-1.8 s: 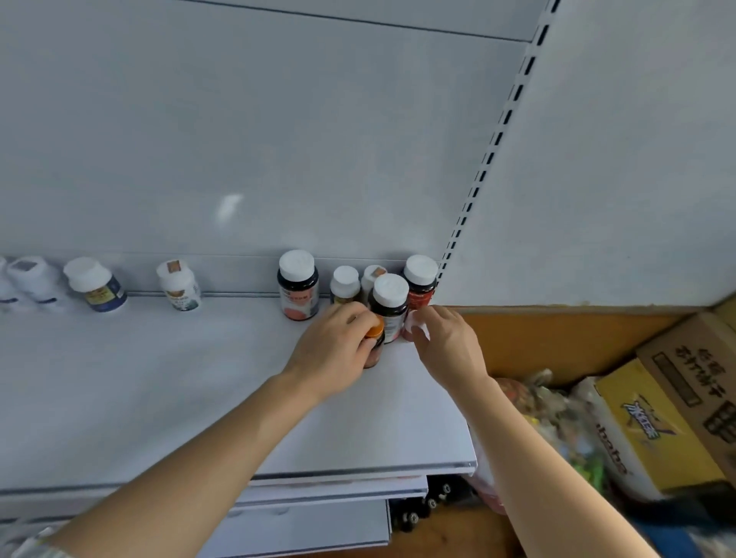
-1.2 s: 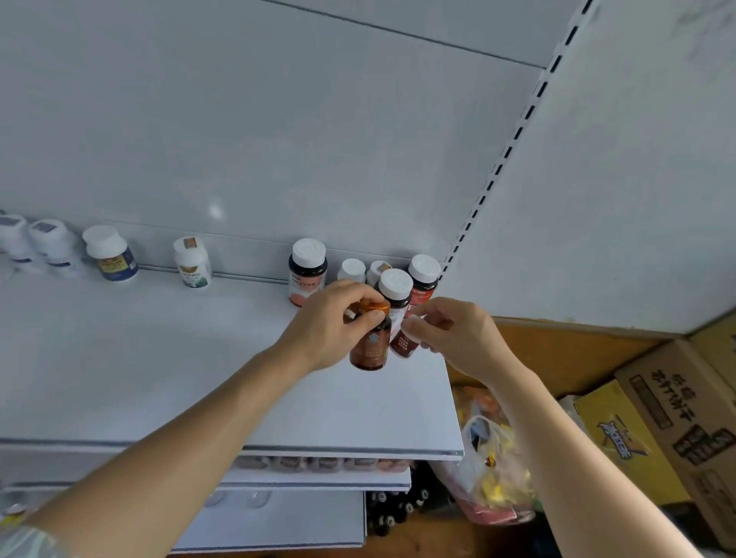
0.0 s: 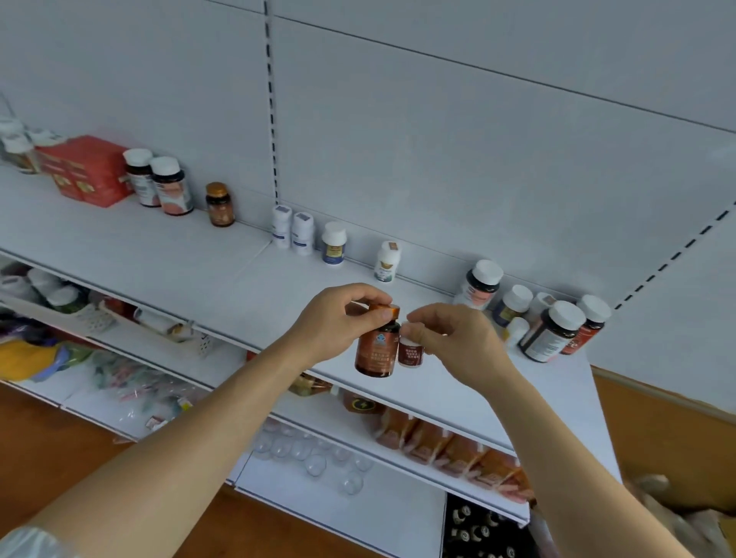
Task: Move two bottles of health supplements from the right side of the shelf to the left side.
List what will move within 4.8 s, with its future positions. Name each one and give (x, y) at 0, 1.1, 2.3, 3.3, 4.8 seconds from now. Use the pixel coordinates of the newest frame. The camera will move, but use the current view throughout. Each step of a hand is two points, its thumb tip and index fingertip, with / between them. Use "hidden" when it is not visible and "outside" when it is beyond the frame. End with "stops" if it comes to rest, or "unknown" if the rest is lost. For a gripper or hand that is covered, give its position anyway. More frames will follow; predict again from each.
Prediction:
amber bottle with orange cap: (377, 343) (223, 240) (240, 211) (237, 206) (237, 206)
small dark red bottle with white cap: (411, 347) (220, 217) (202, 190) (57, 159) outside
left hand: (389, 310)/(392, 302) (227, 216)/(229, 207) (234, 204)/(241, 195) (81, 175)/(90, 168) outside
right hand: (405, 324)/(410, 321) (243, 228)/(247, 224) (242, 218)/(245, 215) (114, 178)/(123, 177) outside

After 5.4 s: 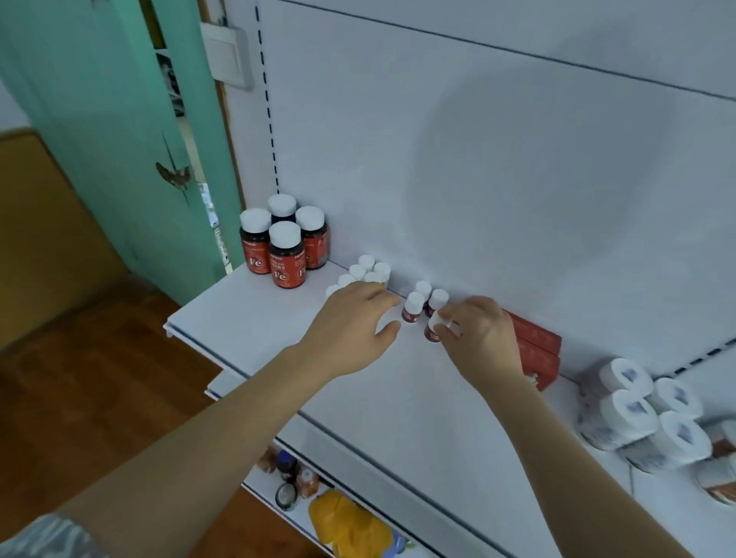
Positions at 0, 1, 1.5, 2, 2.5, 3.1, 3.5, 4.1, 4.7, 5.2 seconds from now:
small dark red bottle with white cap: (436, 328) (413, 298) (444, 327) (487, 366) hidden hidden hidden hidden hidden hidden
left hand: (397, 322)/(395, 305) (395, 295)/(402, 288) (476, 333)/(486, 312) outside unknown
right hand: (447, 336)/(447, 332) (439, 322)/(441, 311) (509, 382)/(543, 368) outside unknown

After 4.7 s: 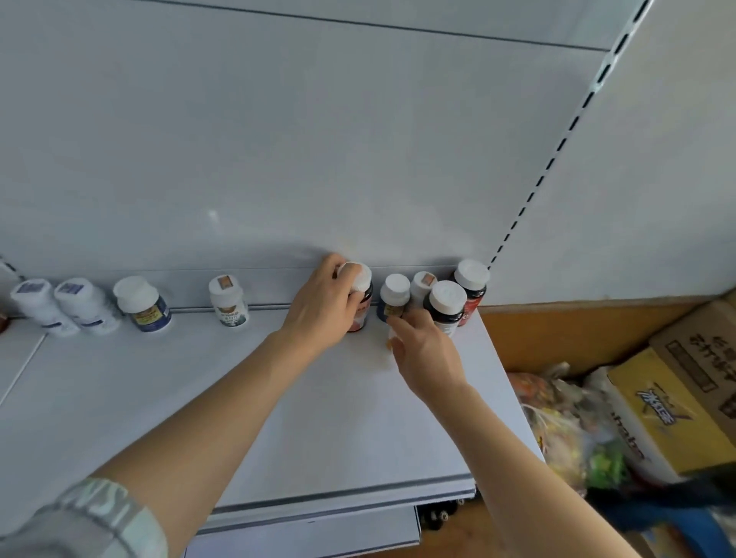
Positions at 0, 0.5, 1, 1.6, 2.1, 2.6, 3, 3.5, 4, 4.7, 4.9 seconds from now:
large dark bottle with pink and white label: (357, 297) (322, 324) (308, 349) (209, 406) outside outside outside outside outside outside outside
small white bottle with yellow label: (392, 339) (376, 327) (367, 343) (265, 398) outside outside outside outside outside outside outside
left hand: (351, 294)/(353, 274) (329, 293)/(330, 276) (309, 302)/(312, 287) (181, 367)/(183, 340) outside outside outside outside outside outside outside
right hand: (399, 342)/(395, 330) (384, 321)/(374, 303) (378, 330)/(356, 311) (278, 375)/(250, 360) (25, 466)/outside outside outside outside outside outside outside

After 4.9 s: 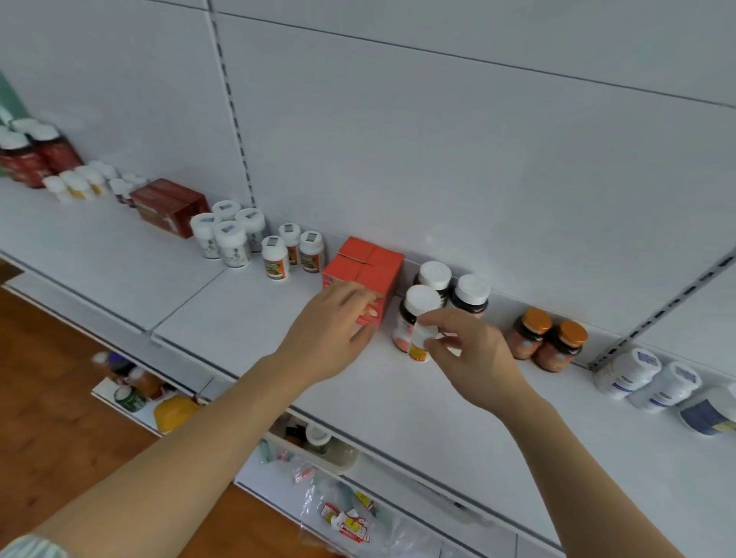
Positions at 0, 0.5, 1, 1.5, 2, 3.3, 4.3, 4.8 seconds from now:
small white bottle with yellow label: (421, 343) (169, 290) (10, 213) (7, 172) (22, 177) (17, 171) hidden hidden
left hand: (372, 324)/(372, 298) (162, 294)/(167, 267) (3, 229)/(9, 209) outside/(4, 166) (5, 179)/(20, 169) (46, 184)/(59, 169) (286, 460)/(336, 423) outside
right hand: (433, 342)/(419, 323) (221, 294)/(206, 277) (67, 224)/(52, 213) (49, 187)/(40, 174) (73, 200)/(65, 189) (67, 207)/(101, 193) (266, 537)/outside outside

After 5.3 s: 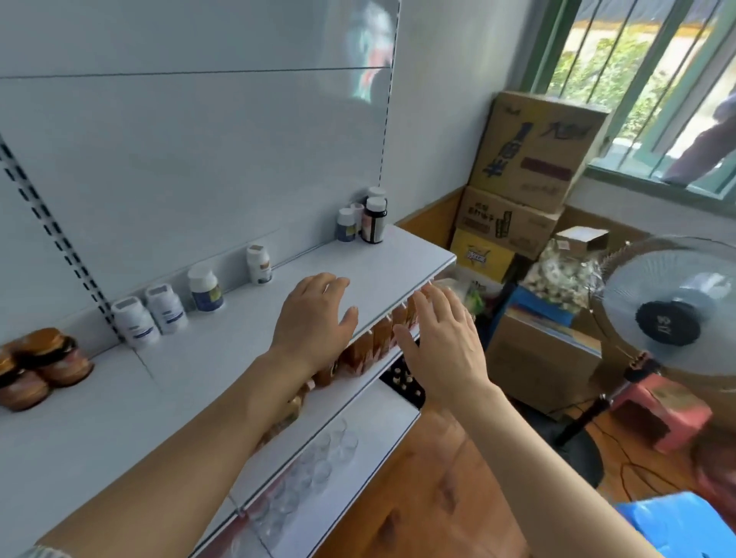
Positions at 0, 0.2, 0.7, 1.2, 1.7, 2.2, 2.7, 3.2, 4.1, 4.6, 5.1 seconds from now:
white bottle with blue and yellow label: (345, 224) (345, 224) (345, 224) (351, 222) (350, 223) (354, 221) (353, 239) (313, 264) (229, 298) (239, 266) (234, 273)
large dark bottle with pink and white label: (373, 221) (373, 221) (373, 221) (375, 219) (376, 213) (370, 208) (371, 225) (340, 238) (271, 279) (289, 266) (286, 265)
left hand: (353, 305)/(344, 277) (365, 265)/(354, 248) (358, 224)/(349, 216) (351, 219)/(345, 209) (350, 207)/(344, 207) (352, 197)/(348, 197) (349, 215)/(342, 214) (306, 239)/(298, 236) (224, 275)/(212, 268) (242, 253)/(230, 245) (236, 271)/(228, 263)
right hand: (399, 322)/(418, 289) (402, 276)/(415, 248) (394, 219)/(397, 200) (384, 207)/(377, 199) (379, 197)/(373, 190) (372, 188)/(361, 179) (367, 203)/(357, 196) (328, 222)/(313, 206) (257, 264)/(246, 248) (277, 258)/(267, 241) (277, 262)/(268, 245)

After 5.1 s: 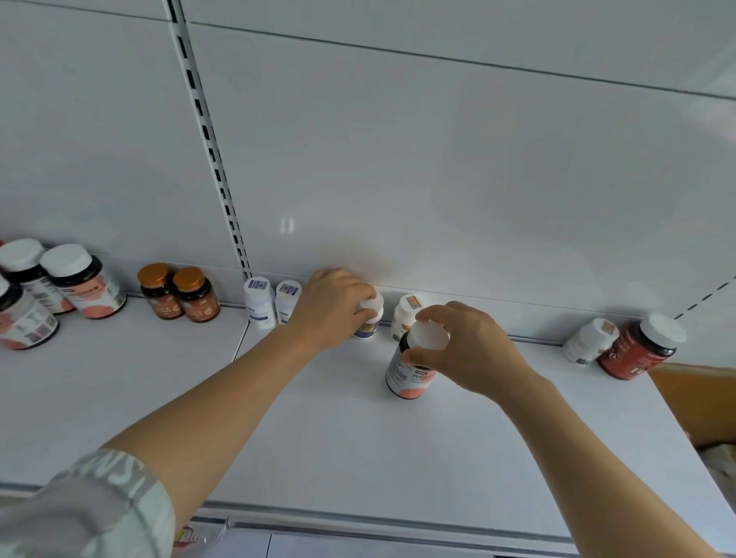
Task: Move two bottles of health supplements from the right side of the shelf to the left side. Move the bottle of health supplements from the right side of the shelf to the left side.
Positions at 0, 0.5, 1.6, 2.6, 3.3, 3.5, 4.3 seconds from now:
large dark bottle with pink and white label: (415, 360) (418, 343) (25, 408) outside outside outside hidden
left hand: (368, 316)/(368, 301) (365, 309)/(360, 295) outside outside (16, 289)/(31, 273) (94, 311)/(115, 296) (576, 421)/(574, 386)
right hand: (404, 351)/(417, 316) (408, 329)/(417, 302) (29, 360)/(65, 320) (15, 310)/(29, 287) (64, 325)/(93, 294) (150, 360)/(190, 323) (644, 509)/(670, 468)

